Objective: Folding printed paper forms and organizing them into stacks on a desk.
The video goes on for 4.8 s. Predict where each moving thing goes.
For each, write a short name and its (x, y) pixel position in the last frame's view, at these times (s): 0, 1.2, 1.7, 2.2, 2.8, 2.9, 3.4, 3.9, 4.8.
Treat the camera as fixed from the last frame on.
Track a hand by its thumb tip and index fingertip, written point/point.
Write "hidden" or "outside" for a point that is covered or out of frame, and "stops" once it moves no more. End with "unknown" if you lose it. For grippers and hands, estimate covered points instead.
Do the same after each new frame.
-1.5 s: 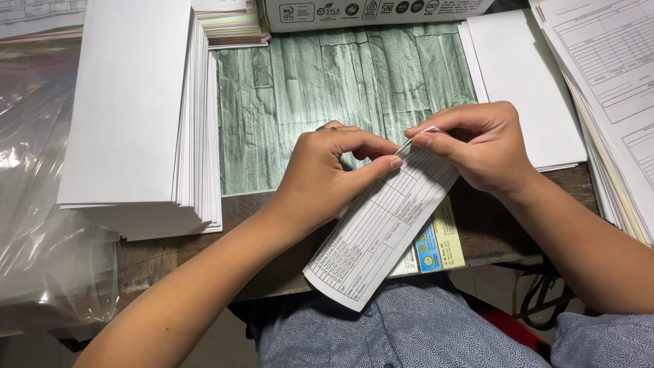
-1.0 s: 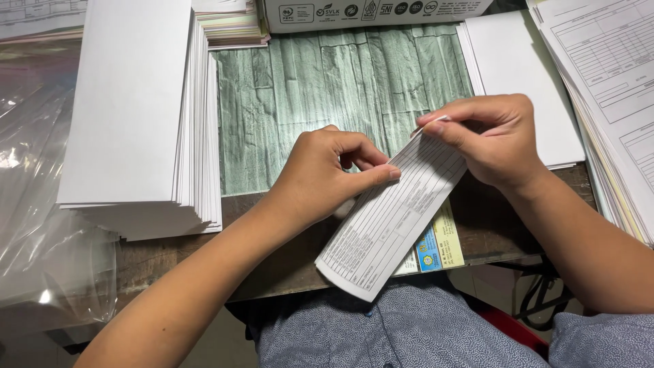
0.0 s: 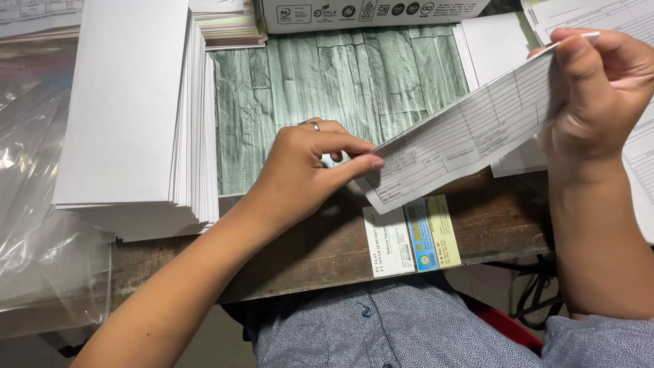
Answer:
folded printed paper form: (463, 133) (461, 109) (479, 108) (431, 136) (394, 166) (395, 167) (394, 170) (388, 185) (386, 193)
left hand: (380, 167)/(379, 156) (342, 113)/(351, 104) (351, 120)/(354, 116) (375, 153)/(371, 130) (374, 160)/(373, 151) (376, 162)/(373, 155) (378, 161)/(377, 154) (377, 160)/(377, 155) (377, 169)/(378, 157)
right hand: (569, 39)/(570, 49) (589, 26)/(593, 33) (632, 26)/(619, 35) (520, 59)/(519, 56) (464, 95)/(466, 88) (467, 96)/(468, 89) (461, 99)/(464, 92) (449, 106)/(451, 103) (444, 104)/(446, 102)

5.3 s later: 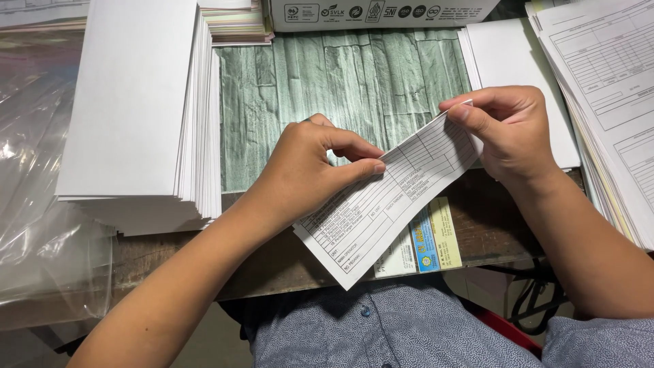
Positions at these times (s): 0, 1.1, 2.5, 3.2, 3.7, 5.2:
folded printed paper form: (389, 195) (460, 151) (399, 196) (386, 184) (384, 183) (402, 189)
white envelope: (516, 70) (516, 70) (516, 70) (516, 70) (516, 70) (571, 63)
left hand: (382, 169)/(382, 159) (381, 182)/(374, 175) (378, 168)/(378, 176) (397, 268)/(375, 186) (386, 306)/(355, 219) (379, 226)/(391, 182)
right hand: (449, 107)/(450, 106) (547, 52)/(544, 49) (422, 100)/(421, 98) (384, 175)/(373, 118) (393, 153)/(388, 97) (540, 89)/(529, 57)

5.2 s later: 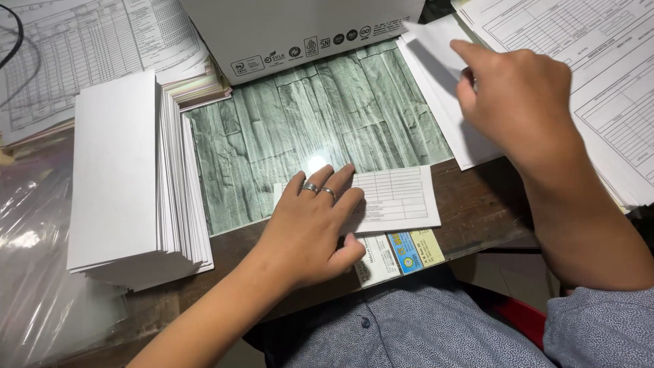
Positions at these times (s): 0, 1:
folded printed paper form: (366, 201) (338, 246)
white envelope: (455, 66) (353, 153)
left hand: (351, 241)/(355, 197) (361, 271)/(339, 206)
right hand: (474, 80)/(457, 53) (353, 119)/(334, 100)

